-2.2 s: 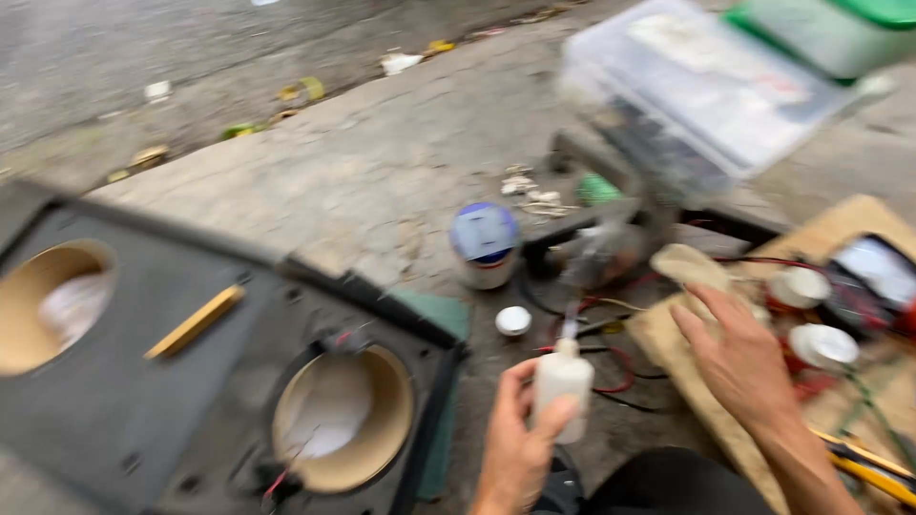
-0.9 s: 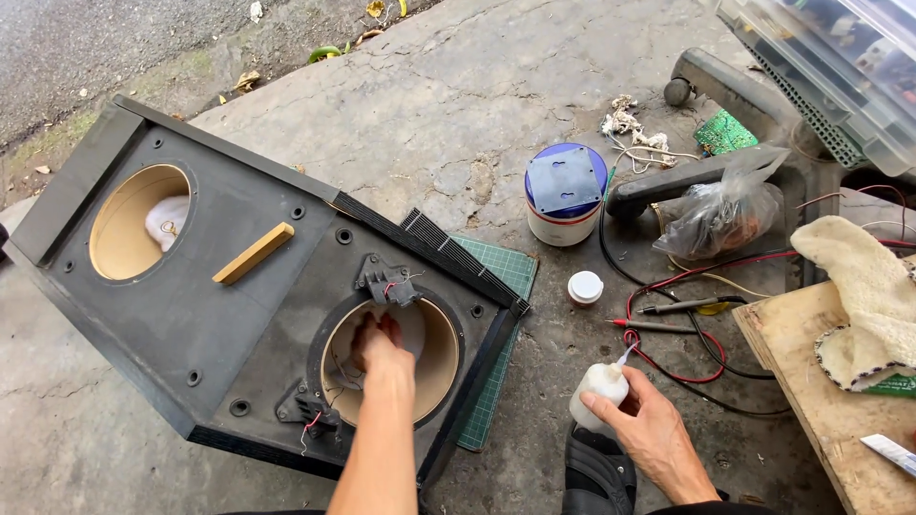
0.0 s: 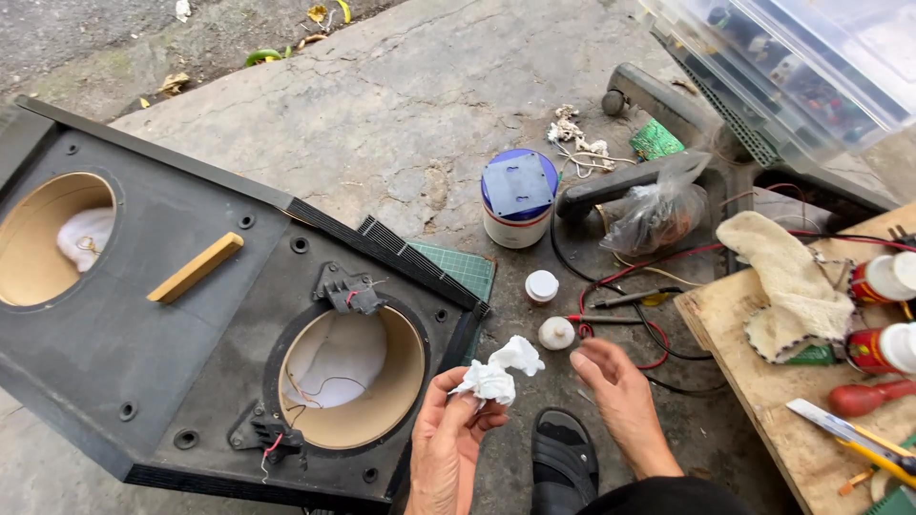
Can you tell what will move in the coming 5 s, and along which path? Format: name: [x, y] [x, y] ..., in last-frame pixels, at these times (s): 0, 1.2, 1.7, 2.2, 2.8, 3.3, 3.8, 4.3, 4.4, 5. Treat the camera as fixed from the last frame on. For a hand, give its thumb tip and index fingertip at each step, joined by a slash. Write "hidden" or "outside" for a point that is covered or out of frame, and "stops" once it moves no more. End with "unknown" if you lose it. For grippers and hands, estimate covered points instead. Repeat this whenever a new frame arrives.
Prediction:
white tissue: [495, 375] [555, 446] [553, 436] [560, 407] [712, 397] [576, 421] [549, 436] [534, 415] [540, 401] [547, 390]
torn piece of white tissue: hidden hidden hidden hidden [512, 425] [380, 363] stops
left hand: [470, 393]/[472, 374] [563, 422]/[551, 378] [523, 400]/[547, 401] [567, 459]/[566, 475] [514, 421]/[517, 450] [459, 394]/[438, 356] [515, 403]/[523, 386] [515, 401]/[526, 403] [515, 402]/[526, 402] [543, 418]/[535, 431]
right hand: [574, 356]/[578, 336] [585, 393]/[573, 379] [607, 385]/[598, 358] [631, 395]/[583, 378] [689, 382]/[674, 370] [557, 408]/[556, 420] [531, 423]/[514, 444] [550, 416]/[532, 375] [544, 404]/[539, 386] [564, 388]/[555, 374]

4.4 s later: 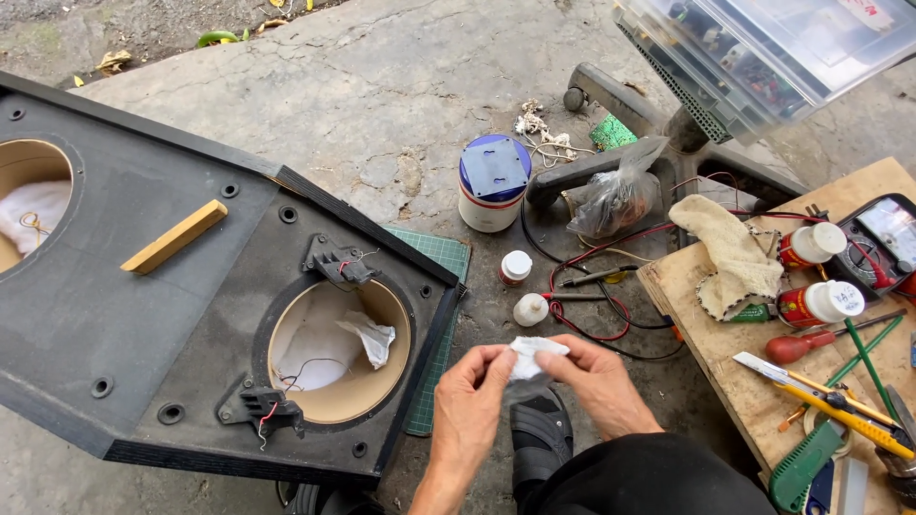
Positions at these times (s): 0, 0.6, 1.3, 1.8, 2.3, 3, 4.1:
white glue bottle with nozzle: [531, 309] [531, 309] [531, 309] [531, 309] [531, 309] [531, 309] [598, 311]
white tissue: [532, 356] [535, 349] [526, 369] [549, 360] [564, 350] [487, 361] [538, 239]
left hand: [513, 354]/[521, 356] [533, 374]/[526, 388] [527, 386]/[504, 418] [535, 390]/[524, 418] [472, 368]/[481, 362] [486, 352]/[494, 353] [534, 240]/[552, 219]
right hand: [535, 360]/[527, 347] [551, 345]/[541, 335] [531, 361]/[507, 365] [529, 365]/[521, 374] [546, 353]/[542, 364] [500, 380]/[498, 387] [603, 314]/[596, 268]

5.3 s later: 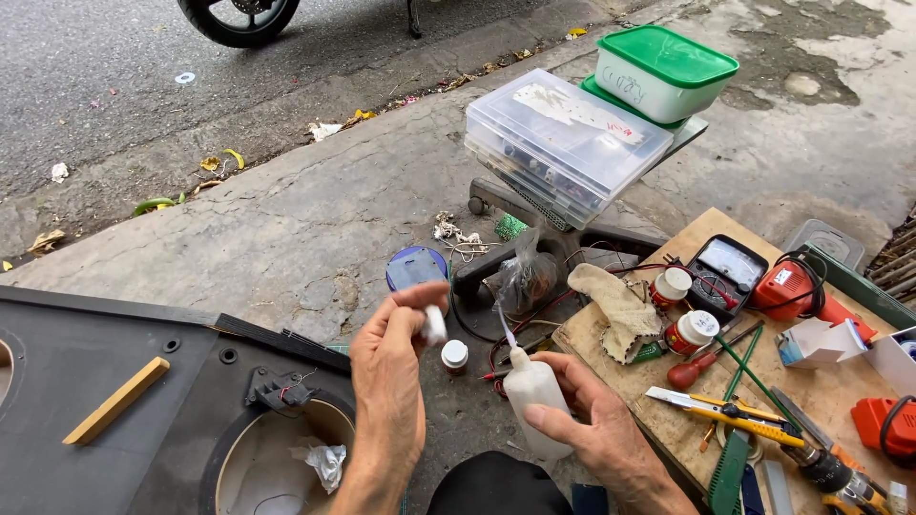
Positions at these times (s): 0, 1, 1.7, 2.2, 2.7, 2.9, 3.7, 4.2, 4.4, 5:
white glue bottle with nozzle: [537, 403] [517, 388] [528, 385] [525, 391] [525, 398] [527, 400] [527, 403] [526, 410] [529, 415] [619, 441]
white tissue: [434, 325] hidden hidden hidden hidden hidden hidden hidden hidden [600, 418]
left hand: [423, 318]/[446, 288] [550, 363]/[550, 364] [563, 372]/[555, 366] [563, 373]/[558, 372] [565, 376]/[565, 370] [566, 376]/[565, 370] [565, 379]/[563, 379] [557, 372]/[558, 372] [550, 364]/[555, 372] [619, 364]/[627, 348]
right hand: [530, 408]/[527, 363] [601, 351]/[594, 316] [589, 346]/[576, 318] [591, 350]/[589, 343] [588, 360]/[582, 345] [584, 362]/[576, 351] [576, 355]/[576, 357] [622, 345]/[614, 335] [612, 390]/[595, 387] [601, 448]/[595, 401]

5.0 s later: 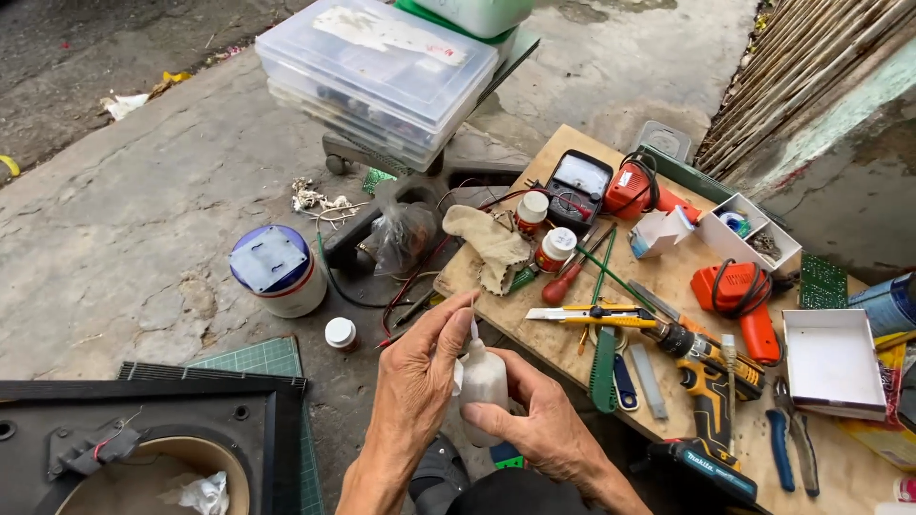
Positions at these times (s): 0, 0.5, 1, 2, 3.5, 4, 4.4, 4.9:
white glue bottle with nozzle: [482, 392] [519, 353] [514, 344] [495, 389] stops
yellow utility knife: [594, 316] [594, 316] [594, 316] [582, 347] [551, 365] stops
left hand: [463, 318]/[475, 295] [468, 302]/[481, 306] [537, 333]/[519, 343] [522, 396]/[490, 370] [530, 399]/[494, 373] stops
right hand: [468, 404]/[465, 353] [508, 356]/[502, 324] [491, 367]/[524, 317] [566, 370]/[571, 357] [548, 360]/[546, 338] stops

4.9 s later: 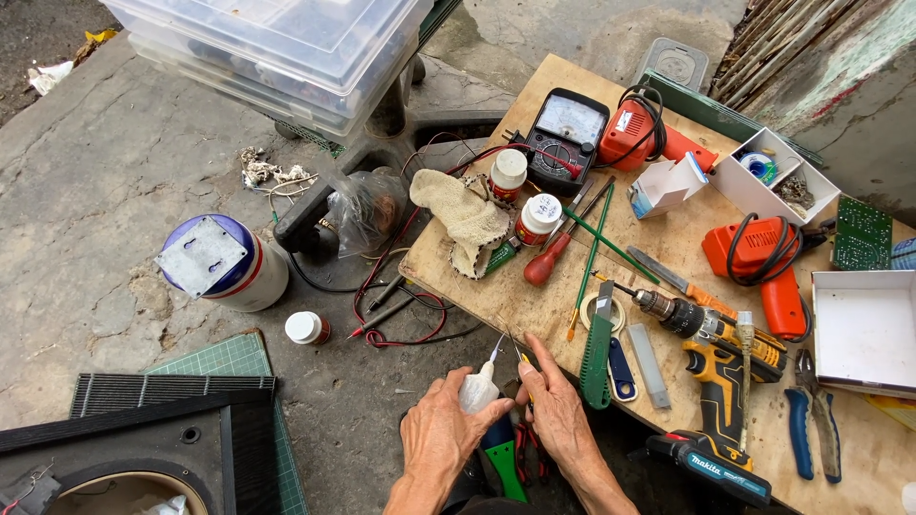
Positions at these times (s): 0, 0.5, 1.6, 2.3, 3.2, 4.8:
white glue bottle with nozzle: [477, 393] [478, 393] [479, 391] [471, 402] [363, 454] outside
yellow utility knife: [525, 372] [525, 372] [521, 365] [574, 328] [507, 499] hidden
left hand: [508, 404]/[469, 370] [508, 404]/[469, 371] [513, 399]/[470, 369] [505, 412]/[469, 368] outside/[312, 426] unknown
right hand: [527, 364]/[526, 332] [527, 365]/[525, 332] [519, 360]/[527, 329] [564, 330]/[576, 310] [405, 439]/[383, 395] outside

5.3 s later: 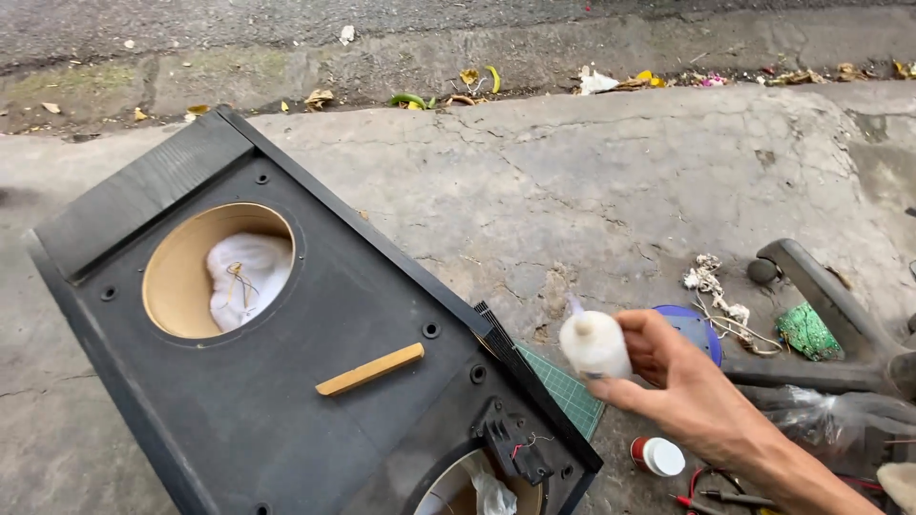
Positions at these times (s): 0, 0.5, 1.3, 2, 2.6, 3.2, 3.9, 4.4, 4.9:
white glue bottle with nozzle: [595, 348] [654, 345] outside [647, 514] [639, 473] [791, 482] [767, 486] [755, 492] [681, 480]
white tissue: hidden hidden [274, 436] [340, 478] outside outside [514, 498] [472, 489] hidden
right hand: [591, 389]/[598, 332] [647, 393]/[649, 333] outside outside/[643, 483] [628, 506]/[636, 451] [780, 511]/[783, 455] outside/[762, 460] outside/[751, 467] outside/[681, 459]

